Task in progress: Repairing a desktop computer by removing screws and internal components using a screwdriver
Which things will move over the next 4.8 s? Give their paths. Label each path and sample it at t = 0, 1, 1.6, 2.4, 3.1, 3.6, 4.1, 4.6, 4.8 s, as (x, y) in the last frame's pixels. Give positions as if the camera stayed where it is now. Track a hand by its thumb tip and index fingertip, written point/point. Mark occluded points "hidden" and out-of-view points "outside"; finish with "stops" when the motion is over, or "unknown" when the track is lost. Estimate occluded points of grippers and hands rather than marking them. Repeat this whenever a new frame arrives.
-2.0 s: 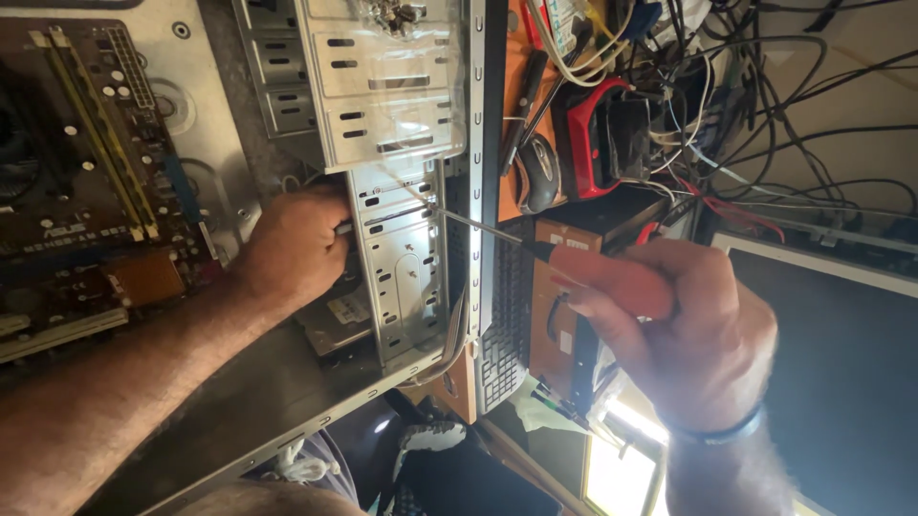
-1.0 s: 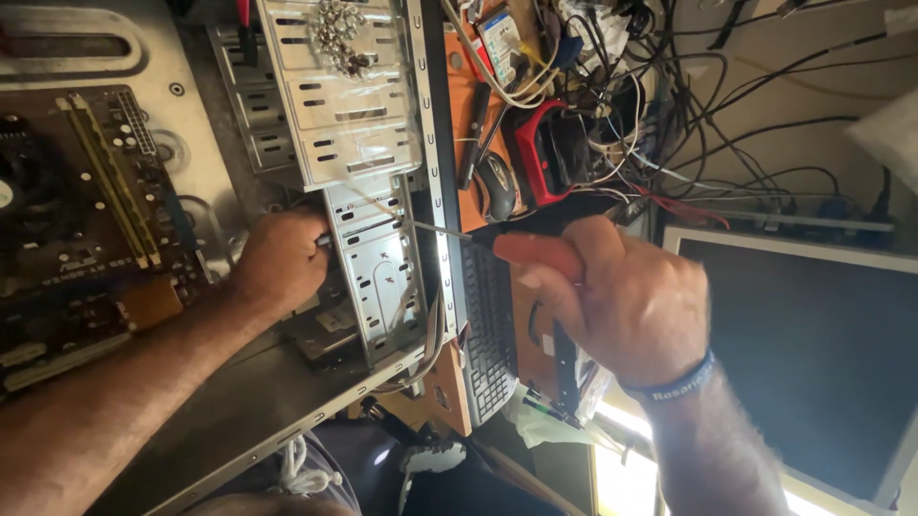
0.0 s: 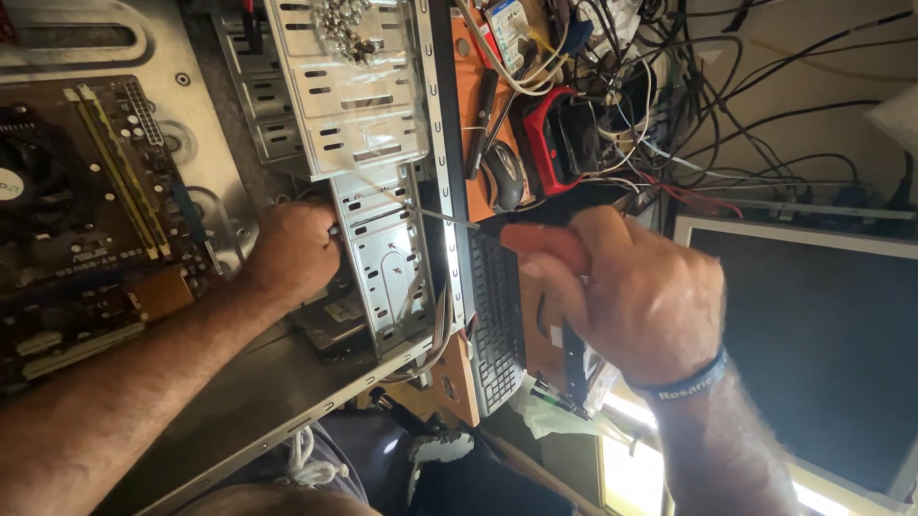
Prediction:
left hand: (325, 241)/(329, 257) (325, 241)/(323, 256) (327, 238)/(328, 254) (321, 240)/(335, 241) (323, 241)/(333, 247) (327, 240)/(341, 239) (324, 241)/(338, 245) (323, 242)/(339, 242) (322, 240)/(341, 236)
right hand: (529, 265)/(573, 227) (534, 269)/(578, 224) (527, 265)/(564, 224) (534, 271)/(570, 227) (533, 264)/(560, 223) (531, 278)/(571, 227) (536, 266)/(574, 241) (531, 271)/(567, 249) (524, 278)/(563, 233)

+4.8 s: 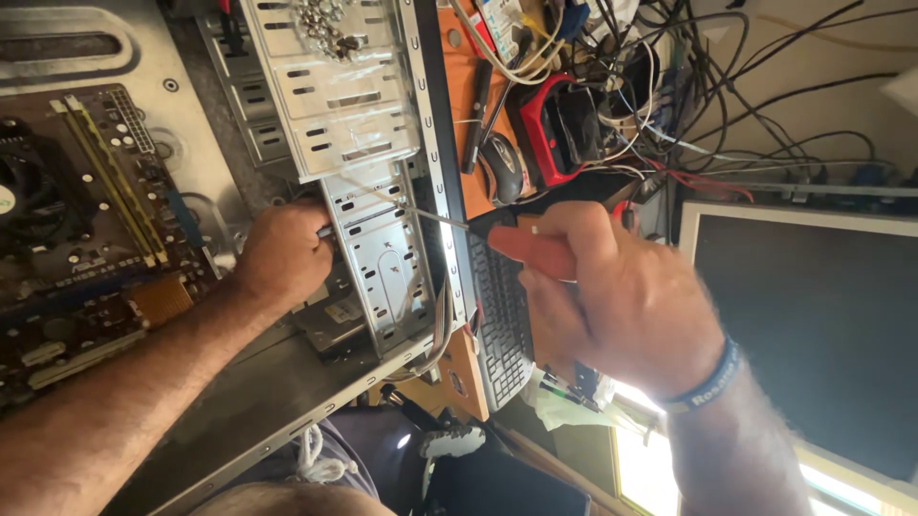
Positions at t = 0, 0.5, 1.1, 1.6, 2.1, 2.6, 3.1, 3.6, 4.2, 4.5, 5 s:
long screwdriver with red handle: (491, 235) (490, 228) (482, 232) (487, 227) (480, 233) (481, 235) (491, 233) (492, 233) (480, 237) (489, 246) (639, 382)
left hand: (324, 239)/(342, 235) (324, 238)/(340, 236) (318, 237)/(336, 235) (319, 237)/(340, 226) (320, 236)/(336, 232) (316, 234)/(326, 244) (317, 236)/(333, 241) (315, 235)/(325, 245) (318, 233)/(325, 243) (335, 235)/(341, 237) (328, 240)/(331, 221)
right hand: (522, 273)/(562, 225) (529, 270)/(555, 220) (511, 270)/(563, 236) (523, 263)/(549, 218) (489, 275)/(562, 252) (494, 283)/(546, 221) (499, 274)/(542, 213) (508, 253)/(572, 230) (480, 267)/(542, 239) (493, 279)/(533, 237) (704, 435)/(702, 402)

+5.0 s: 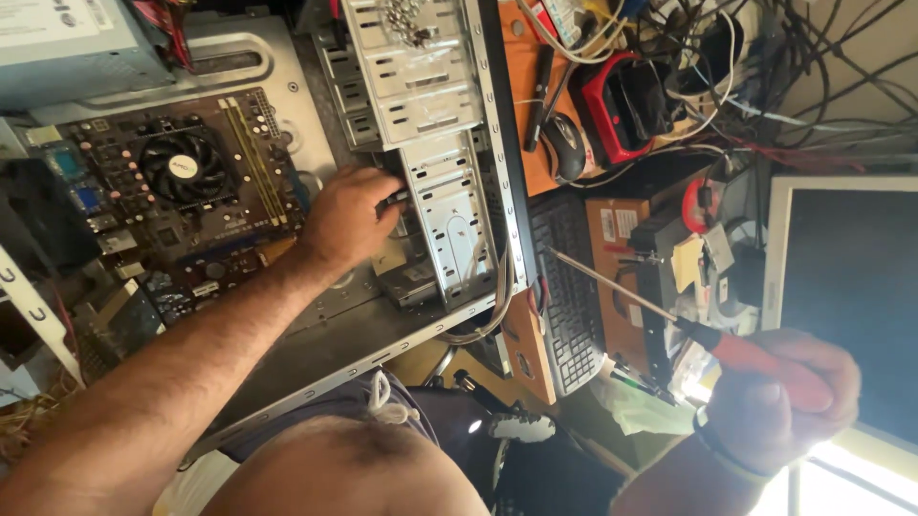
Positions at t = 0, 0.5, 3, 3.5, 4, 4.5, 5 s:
long screwdriver with red handle: (694, 331) (697, 364) (689, 378) (669, 357) (648, 334) (623, 308) (565, 360)
left hand: (405, 206)/(407, 189) (399, 208)/(403, 185) (444, 114)/(453, 130) (449, 81)/(472, 84) (295, 168)/(301, 149) outside outside
right hand: (761, 376)/(767, 356) (759, 411)/(728, 382) (757, 423)/(739, 392) unknown

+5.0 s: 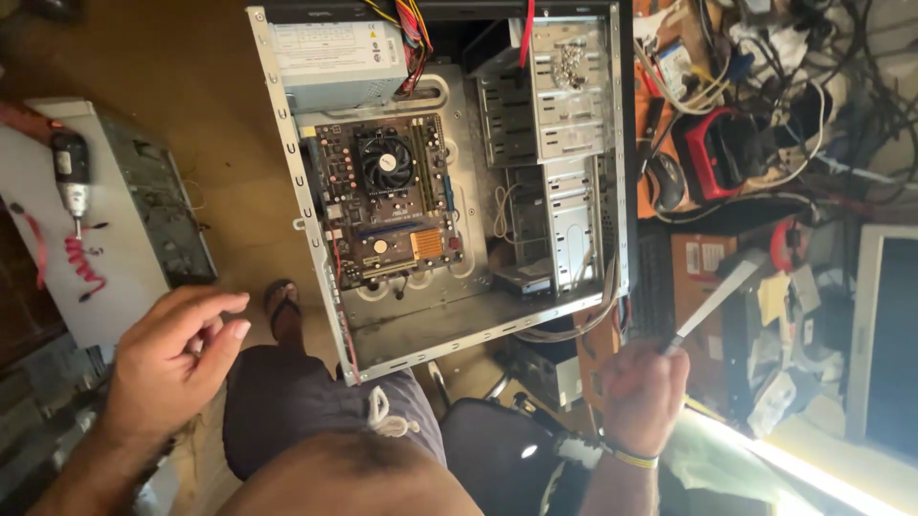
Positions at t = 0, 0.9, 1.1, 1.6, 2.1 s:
long screwdriver with red handle: (680, 338) (581, 250) (584, 245) (574, 243) (573, 250)
left hand: (240, 322)/(244, 302) (236, 336)/(242, 312) (237, 333)/(244, 312) (317, 308)/(367, 295) (340, 328)/(368, 309)
right hand: (654, 353)/(643, 367) (574, 257)/(581, 275) (570, 247)/(591, 258) (563, 257)/(581, 251) (561, 257)/(574, 258)

